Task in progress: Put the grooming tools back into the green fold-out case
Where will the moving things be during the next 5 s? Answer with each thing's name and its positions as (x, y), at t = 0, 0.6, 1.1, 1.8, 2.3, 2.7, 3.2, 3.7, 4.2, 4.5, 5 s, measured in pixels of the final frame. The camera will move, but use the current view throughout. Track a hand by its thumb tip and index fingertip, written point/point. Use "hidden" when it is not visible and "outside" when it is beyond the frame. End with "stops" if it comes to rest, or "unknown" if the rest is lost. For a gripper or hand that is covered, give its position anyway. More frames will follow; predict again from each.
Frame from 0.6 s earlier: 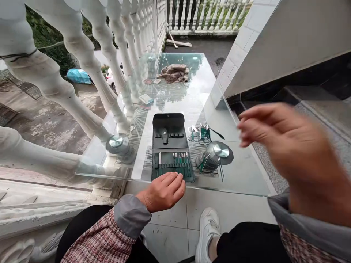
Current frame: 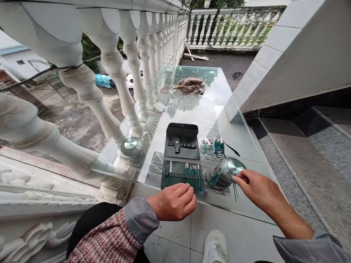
thin green manicure pick: (235, 191) (234, 190) (233, 177) (202, 148) (182, 167) (177, 163) (174, 164) (174, 165) (172, 171) stops
left hand: (192, 203)/(195, 199) (193, 205)/(194, 199) (193, 207)/(195, 201) (195, 211)/(195, 204) (194, 213)/(194, 204) (193, 213)/(193, 205) (193, 213)/(193, 206) stops
right hand: (234, 176)/(240, 184) (232, 176)/(235, 182) (233, 178)/(233, 182) (205, 154)/(204, 148) (182, 155)/(181, 150) (176, 156)/(176, 152) (175, 156)/(174, 152) (175, 157)/(173, 155) (171, 162)/(171, 164) (174, 165)/(173, 168) (177, 165)/(174, 167)

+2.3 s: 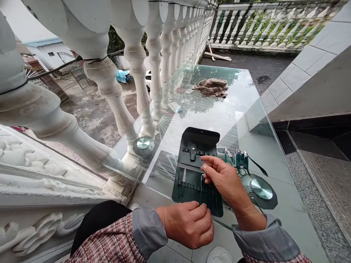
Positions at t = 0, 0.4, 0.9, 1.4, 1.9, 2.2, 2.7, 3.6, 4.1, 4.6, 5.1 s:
thin green manicure pick: (202, 179) (195, 174) (191, 173) (190, 174) (188, 180) (188, 182) (188, 181) (189, 187) (189, 187) (189, 187) hidden
slim green steel-tipped pick: hidden hidden hidden hidden hidden hidden hidden (258, 203) (259, 195) (234, 172) (193, 173)
right hand: (202, 165)/(200, 159) (195, 165)/(193, 159) (192, 165)/(191, 159) (192, 165)/(190, 162) (188, 170)/(187, 172) (190, 174)/(189, 177) (195, 175)/(190, 176) (259, 202)/(261, 208) (259, 197)/(264, 205) (232, 172)/(231, 162) (196, 164)/(196, 159)

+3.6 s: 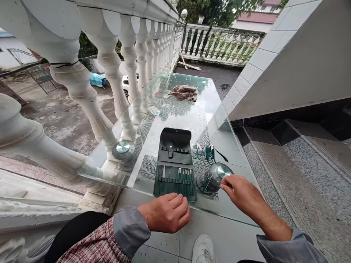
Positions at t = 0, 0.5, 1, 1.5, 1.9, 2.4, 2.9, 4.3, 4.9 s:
slim green steel-tipped pick: (222, 186) (222, 178) (202, 162) (170, 168) (168, 170) (167, 172) (164, 176) (165, 181) (166, 179)
left hand: (186, 216)/(188, 210) (186, 218)/(185, 212) (186, 219)/(184, 212) (186, 220)/(184, 212) (186, 219)/(185, 213) (185, 218)/(183, 213) (183, 218)/(183, 213) (185, 230)/(185, 222) (186, 237)/(185, 230)
right hand: (223, 185)/(225, 189) (223, 180)/(226, 186) (200, 162)/(200, 155) (172, 160)/(173, 156) (169, 161)/(170, 157) (169, 163)/(167, 159) (168, 167)/(163, 167) (174, 168)/(169, 167) (169, 171)/(168, 173)

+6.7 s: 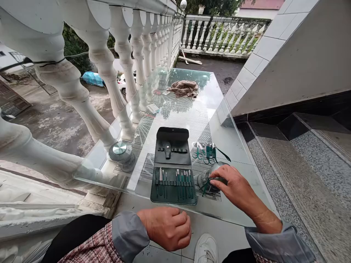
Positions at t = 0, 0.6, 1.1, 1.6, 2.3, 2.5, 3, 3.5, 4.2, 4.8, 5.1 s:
green-handled cuticle pusher: (206, 188) (205, 187) (203, 186) (201, 188) (202, 189) (204, 186) (189, 209) (181, 200) (172, 177) (169, 176) (167, 178)
left hand: (188, 239)/(188, 230) (188, 239)/(187, 230) (188, 241)/(185, 232) (187, 241)/(184, 233) (188, 241)/(185, 232) (190, 242)/(189, 231) (184, 223)/(186, 213) (173, 217)/(176, 210) (177, 225)/(178, 212) (178, 224)/(178, 213) (177, 221)/(178, 212)
right hand: (212, 180)/(212, 180) (211, 180)/(210, 184) (209, 179)/(208, 183) (205, 180)/(206, 185) (203, 177)/(205, 184) (206, 174)/(208, 180) (189, 207)/(194, 213) (183, 194)/(185, 195) (173, 162)/(176, 159) (170, 162)/(170, 163) (166, 168)/(165, 172)

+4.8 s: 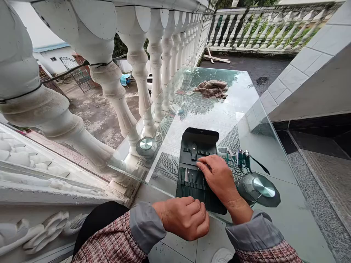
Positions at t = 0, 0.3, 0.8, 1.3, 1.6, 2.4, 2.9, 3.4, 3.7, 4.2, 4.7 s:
slender green manicure tool: (241, 191) (241, 191) (241, 191) (241, 191) (241, 191) (241, 191) (235, 194) (239, 185) (265, 196) (224, 207) (218, 206)
left hand: (207, 227)/(206, 216) (207, 225)/(207, 215) (207, 227)/(207, 216) (207, 228)/(207, 216) (205, 229)/(207, 216) (211, 229)/(215, 220) (211, 232)/(214, 221) (211, 231)/(216, 221) (213, 232)/(218, 223) (217, 227)/(224, 222) (207, 210)/(208, 207)
right hand: (198, 163)/(198, 163) (194, 169)/(192, 172) (201, 169)/(194, 170) (202, 175)/(193, 175) (214, 168)/(205, 162) (245, 189)/(239, 187) (241, 187)/(240, 191) (266, 191)/(263, 191) (262, 197)/(264, 202) (235, 201)/(240, 209) (227, 204)/(230, 210)

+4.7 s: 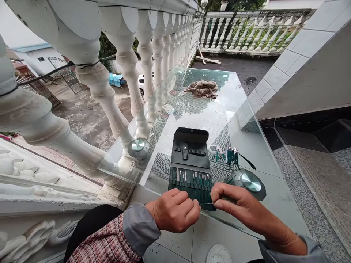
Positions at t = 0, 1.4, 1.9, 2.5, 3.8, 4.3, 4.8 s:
slender green manicure tool: (207, 204) (194, 174) (192, 176) (189, 182) stops
dark green slim grooming tool: hidden hidden hidden hidden hidden (264, 195) (266, 187)
left hand: (196, 209)/(197, 206) (198, 221)/(195, 216) (198, 221)/(195, 215) (198, 222)/(196, 215) (204, 239)/(203, 230) (204, 241)/(204, 231) (204, 242)/(201, 233)
right hand: (214, 202)/(218, 207) (191, 161)/(193, 162) (191, 162)/(190, 166) (188, 171)/(188, 176) (239, 180)/(244, 183) (262, 183)/(270, 178) unknown

